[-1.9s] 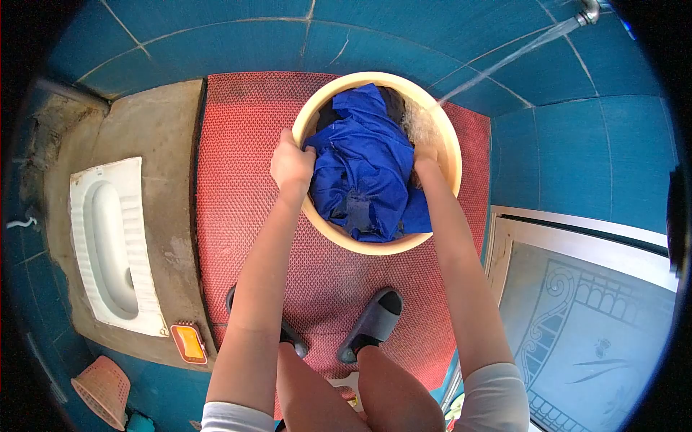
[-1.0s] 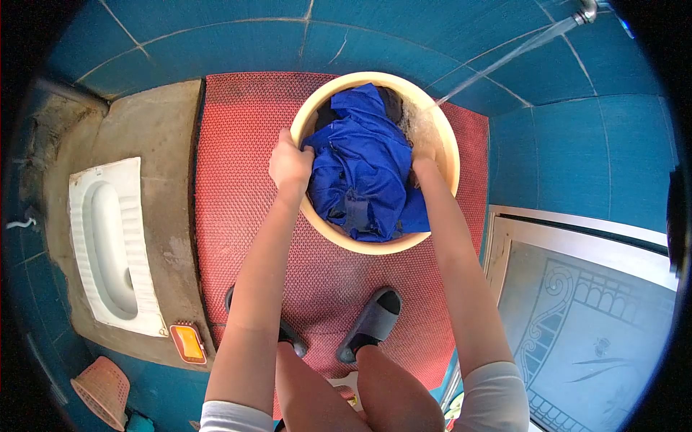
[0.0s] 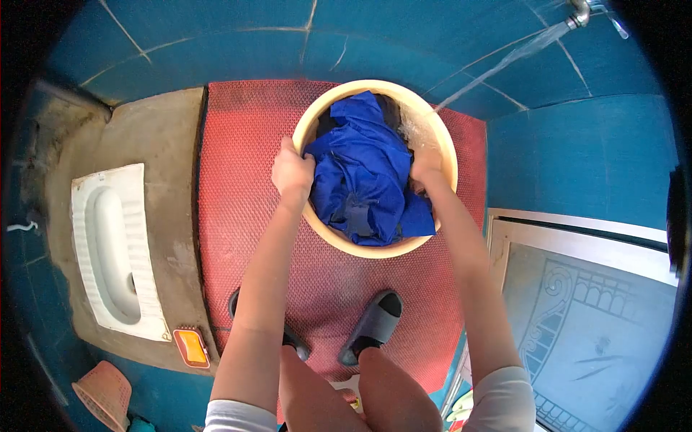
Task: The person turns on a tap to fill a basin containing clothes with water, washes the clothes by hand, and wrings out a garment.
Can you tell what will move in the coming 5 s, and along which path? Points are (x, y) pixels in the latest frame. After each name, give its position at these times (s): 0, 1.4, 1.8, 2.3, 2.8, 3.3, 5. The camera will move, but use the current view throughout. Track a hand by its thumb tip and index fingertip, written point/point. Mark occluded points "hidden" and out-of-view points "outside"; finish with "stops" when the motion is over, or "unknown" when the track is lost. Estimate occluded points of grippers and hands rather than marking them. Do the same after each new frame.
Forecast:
yellow plastic basin: (374, 168) (362, 187) (350, 220) (333, 261) stops
blue garment: (363, 171) (363, 171) (363, 171) (363, 171) (330, 284) (334, 292) (346, 285)
black garment: (388, 110) (388, 110) (388, 110) (388, 110) (296, 212) (297, 238) (298, 223)
left hand: (307, 156)/(293, 149) (303, 232)/(288, 227) (307, 280)/(301, 276) (269, 343)/(263, 331) (307, 307)/(344, 268) (306, 264)/(308, 253) (321, 261)/(333, 235)
right hand: (414, 157)/(416, 146) (436, 231)/(442, 206) (369, 296)/(377, 285) (410, 334)/(402, 315) (361, 299)/(338, 259) (339, 264)/(335, 248) (348, 256)/(338, 236)

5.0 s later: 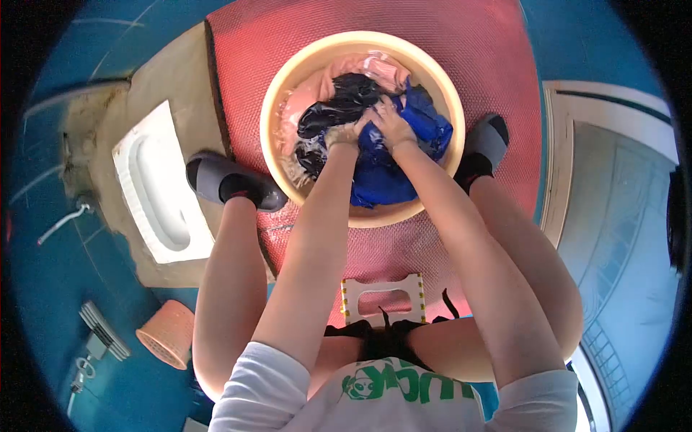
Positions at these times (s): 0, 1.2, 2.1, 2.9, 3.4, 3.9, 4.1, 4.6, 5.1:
blue garment: (389, 162) (399, 234) stops
black garment: (333, 111) (359, 102) (353, 240) stops
pink shorts: (324, 84) (328, 98) (345, 200) (341, 152) (342, 152) (335, 180) (332, 166) (333, 180) (348, 231)
left hand: (356, 137)/(365, 109) (351, 122)/(329, 81) (357, 221)/(352, 199) (356, 188)/(337, 141) (347, 181)/(337, 135) (357, 214)/(343, 190) (357, 220)/(346, 204) (358, 217)/(346, 191) (359, 216)/(347, 190)
right hand: (383, 126)/(369, 108) (392, 99)/(378, 72) (401, 197)/(395, 187) (366, 166)/(353, 151) (365, 171)/(351, 148) (385, 178)/(400, 153) (379, 157)/(416, 134) (396, 141)/(402, 141) (377, 214)/(390, 209)

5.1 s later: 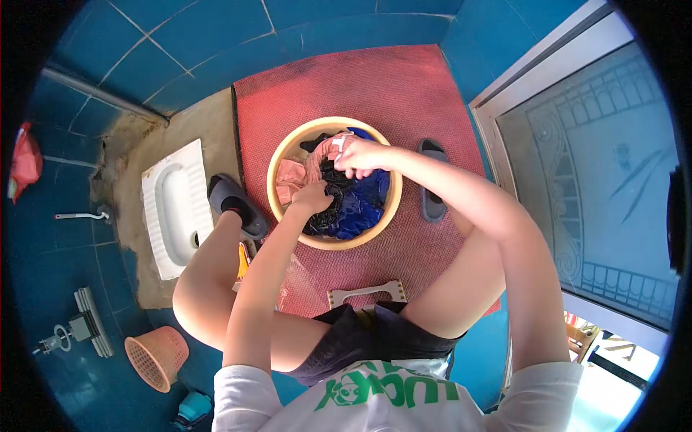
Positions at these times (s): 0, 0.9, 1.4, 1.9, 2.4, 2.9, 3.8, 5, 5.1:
pink shorts: (316, 164) (316, 159) (325, 152) (324, 155) (310, 160) (308, 157) (306, 121) (332, 159) (332, 160)
left hand: (332, 199)/(324, 187) (319, 188)/(310, 175) (331, 166)/(328, 135) (322, 145)/(318, 132) (290, 135)/(294, 125) (273, 152)/(276, 138) (238, 124)/(250, 119) (261, 153)/(266, 144) (259, 160)/(267, 158)
right hand: (334, 166)/(345, 172) (352, 148)/(350, 148) (343, 170)/(332, 161) (332, 162)/(344, 166) (343, 140)/(349, 143) (346, 120)/(348, 127) (360, 32)/(349, 35) (404, 110)/(397, 114) (401, 124)/(389, 129)

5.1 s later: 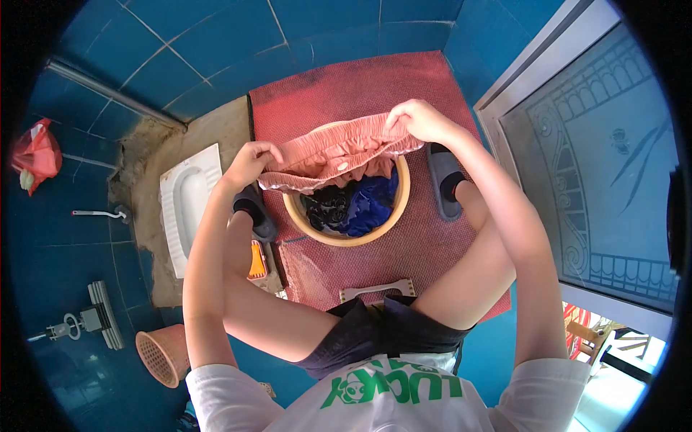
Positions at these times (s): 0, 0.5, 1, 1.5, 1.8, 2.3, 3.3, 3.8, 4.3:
pink shorts: (341, 157) (345, 175) (346, 182) (341, 170) (329, 152) (321, 115) (346, 187) (339, 192) (339, 189)
left hand: (274, 157)/(282, 155) (291, 187)/(305, 174) (308, 204)/(316, 190) (290, 187)/(304, 168) (262, 167)/(276, 142) (229, 155)/(240, 98) (314, 189)/(316, 177) (323, 181)/(312, 172) (325, 180)/(312, 166)
right hand: (402, 122)/(391, 127) (390, 193)/(378, 167) (377, 194)/(363, 186) (386, 173)/(369, 161) (383, 136)/(363, 127) (417, 120)/(361, 66) (369, 177)/(366, 172) (361, 179)/(362, 181) (361, 175)/(362, 175)

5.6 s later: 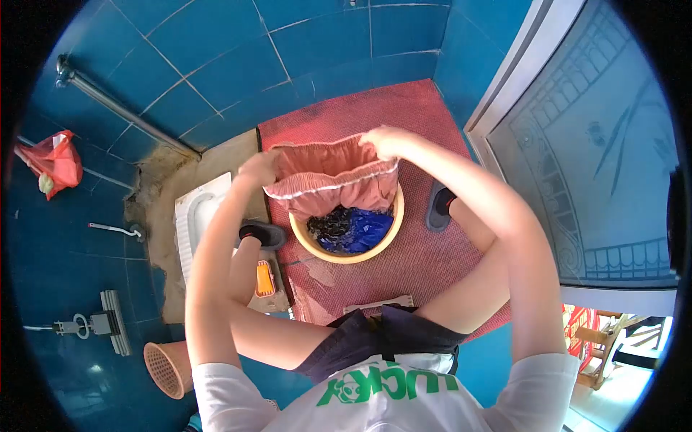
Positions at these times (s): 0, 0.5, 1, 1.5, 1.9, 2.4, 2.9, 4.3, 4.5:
pink shorts: (333, 177) (314, 124) (327, 159) (345, 205) (347, 210) (343, 209) (339, 198) (341, 195) (347, 203)
left hand: (269, 174)/(277, 152) (228, 113)/(246, 78) (258, 177)/(272, 142) (317, 213)/(316, 200) (329, 213)/(323, 204) (327, 221)/(323, 214) (297, 209)/(304, 195) (293, 202)/(307, 187) (310, 211)/(315, 193)
right hand: (386, 151)/(360, 142) (371, 77)/(339, 61) (384, 144)/(361, 125) (373, 199)/(375, 196) (364, 204)/(366, 204) (366, 204)/(368, 204) (380, 184)/(374, 179) (389, 188)/(378, 167) (381, 206)/(381, 192)

